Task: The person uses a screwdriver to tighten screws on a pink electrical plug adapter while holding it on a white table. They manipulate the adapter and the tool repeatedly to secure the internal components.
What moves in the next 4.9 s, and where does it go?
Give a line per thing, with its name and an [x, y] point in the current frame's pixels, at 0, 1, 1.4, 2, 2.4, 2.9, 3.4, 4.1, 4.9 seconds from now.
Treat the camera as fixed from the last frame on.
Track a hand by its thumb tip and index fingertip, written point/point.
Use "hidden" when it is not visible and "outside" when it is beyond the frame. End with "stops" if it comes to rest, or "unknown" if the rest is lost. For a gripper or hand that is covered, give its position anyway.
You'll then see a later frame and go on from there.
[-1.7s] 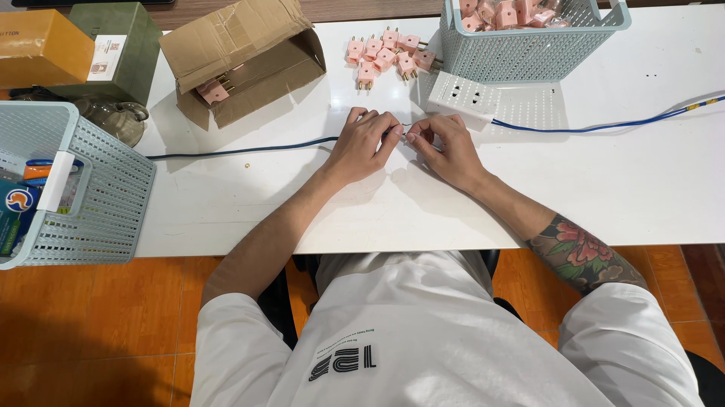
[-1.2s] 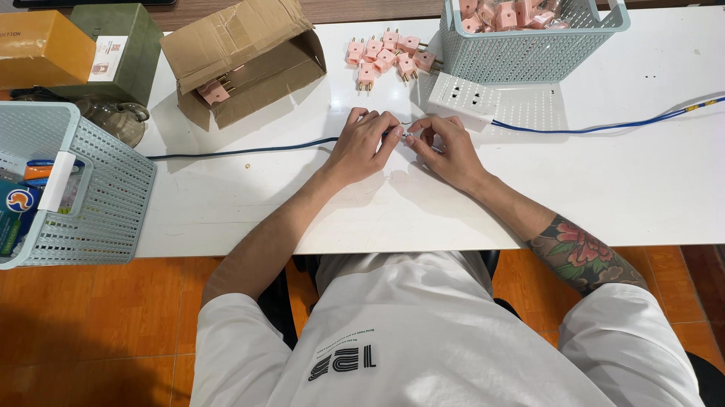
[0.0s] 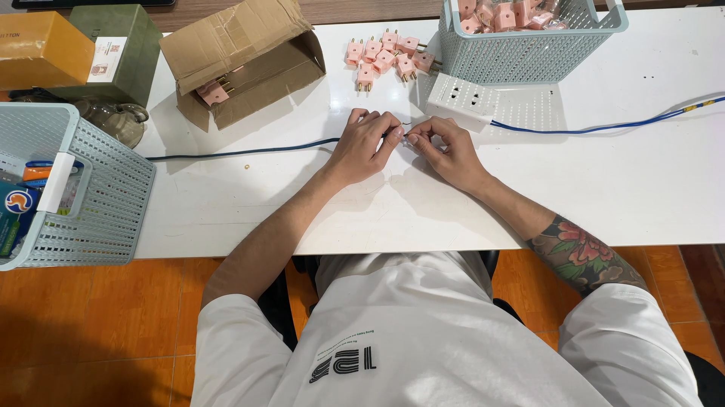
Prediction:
clear-handled screwdriver: hidden [411, 138] [436, 127] [468, 106] [447, 122] [435, 129] [416, 114] stops
pink plug with brass pins: [365, 76] [365, 76] [372, 74] [400, 123] [401, 138] [400, 143] stops
left hand: [402, 132]/[398, 136] [382, 83]/[360, 74] [379, 80]/[367, 66] [404, 135]/[401, 117] [410, 147]/[401, 135] [411, 152]/[402, 138] [410, 152]/[390, 145] [405, 151]/[397, 144] [406, 151]/[402, 141]
right hand: [411, 137]/[410, 137] [415, 145]/[420, 132] [426, 133]/[430, 127] [463, 106]/[461, 101] [437, 128]/[450, 113] [425, 135]/[438, 123] [404, 115]/[411, 104] [409, 115]/[411, 94] [410, 122]/[407, 105]

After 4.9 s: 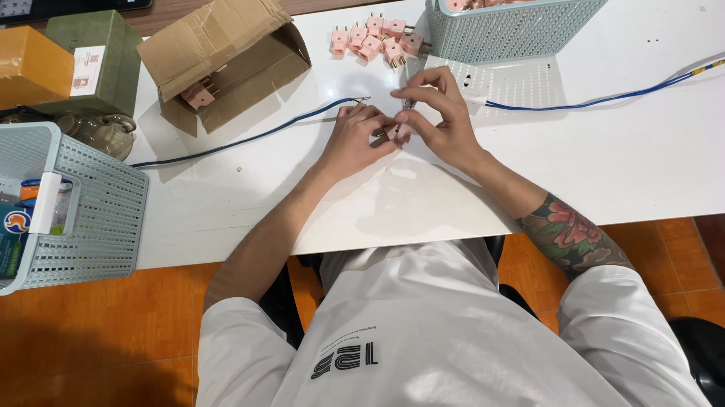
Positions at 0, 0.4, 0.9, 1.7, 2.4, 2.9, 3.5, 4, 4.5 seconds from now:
clear-handled screwdriver: [407, 107] [413, 109] [410, 113] [410, 110] [410, 110] [421, 100] [425, 97] [431, 92] [442, 86]
left hand: [400, 141]/[395, 130] [401, 140]/[397, 127] [401, 141]/[396, 127] [401, 141]/[397, 128] [399, 141]/[396, 123] [397, 133]/[400, 127] [393, 136]/[385, 124] [383, 121]/[395, 114] [380, 124]/[391, 120]
right hand: [399, 111]/[395, 94] [420, 99]/[410, 86] [409, 107]/[403, 98] [406, 111]/[401, 89] [422, 100]/[409, 84] [438, 92]/[429, 74] [440, 90]/[435, 72] [447, 86]/[442, 68] [445, 84]/[452, 61]

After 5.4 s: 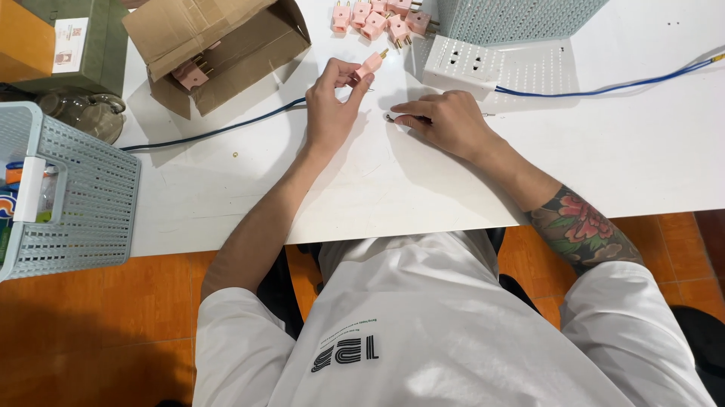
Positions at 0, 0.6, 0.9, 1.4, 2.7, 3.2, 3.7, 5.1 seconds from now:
clear-handled screwdriver: hidden hidden hidden [437, 107] [437, 107] [437, 107] [437, 107] [412, 100]
pink plug with brass pins: [370, 66] [374, 67] [373, 68] [400, 110] [403, 108] [380, 85] [385, 108] [388, 131]
pink plug cover half: hidden hidden hidden hidden [395, 125] [395, 124] [406, 108] [406, 102]
small metal screw: [389, 118] [384, 108] stops
left hand: [370, 78]/[355, 77] [372, 80]/[360, 77] [369, 75]/[368, 55] [402, 127]/[399, 97] [407, 131]/[414, 93] [394, 101]/[381, 70] [399, 123]/[392, 100] [400, 138]/[389, 131]
right hand: [398, 121]/[395, 110] [385, 107]/[384, 105] [397, 94]/[406, 83] [407, 124]/[409, 100] [411, 111]/[410, 119] [420, 103]/[411, 87] [417, 112]/[416, 98] [413, 101]/[413, 85]

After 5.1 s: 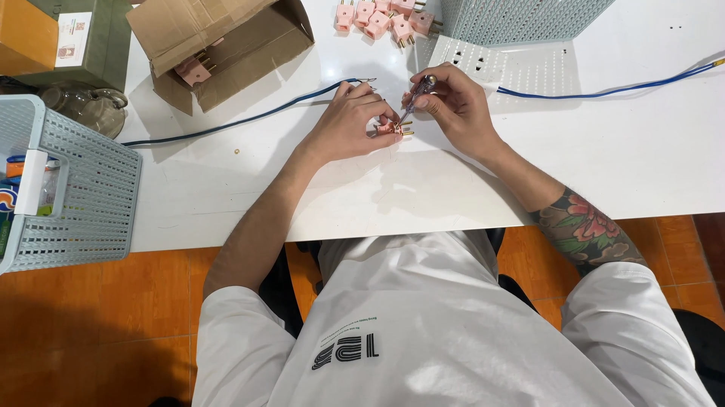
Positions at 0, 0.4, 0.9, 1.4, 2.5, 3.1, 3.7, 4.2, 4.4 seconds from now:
clear-handled screwdriver: [416, 97] [416, 99] [412, 101] [411, 105] [414, 107] [431, 89] [421, 96] stops
left hand: [402, 137]/[391, 129] [402, 137]/[391, 130] [402, 137]/[392, 129] [401, 136]/[388, 132] [401, 138]/[394, 130] [376, 104]/[370, 91] [399, 147]/[395, 124] [401, 144]/[391, 129] [402, 145]/[388, 129]
right hand: [416, 99]/[416, 83] [416, 101]/[416, 84] [420, 95]/[409, 79] [421, 98]/[403, 80] [424, 103]/[407, 79] [444, 80]/[443, 51] [422, 92]/[422, 66] [413, 98]/[419, 73] [411, 99]/[419, 74]

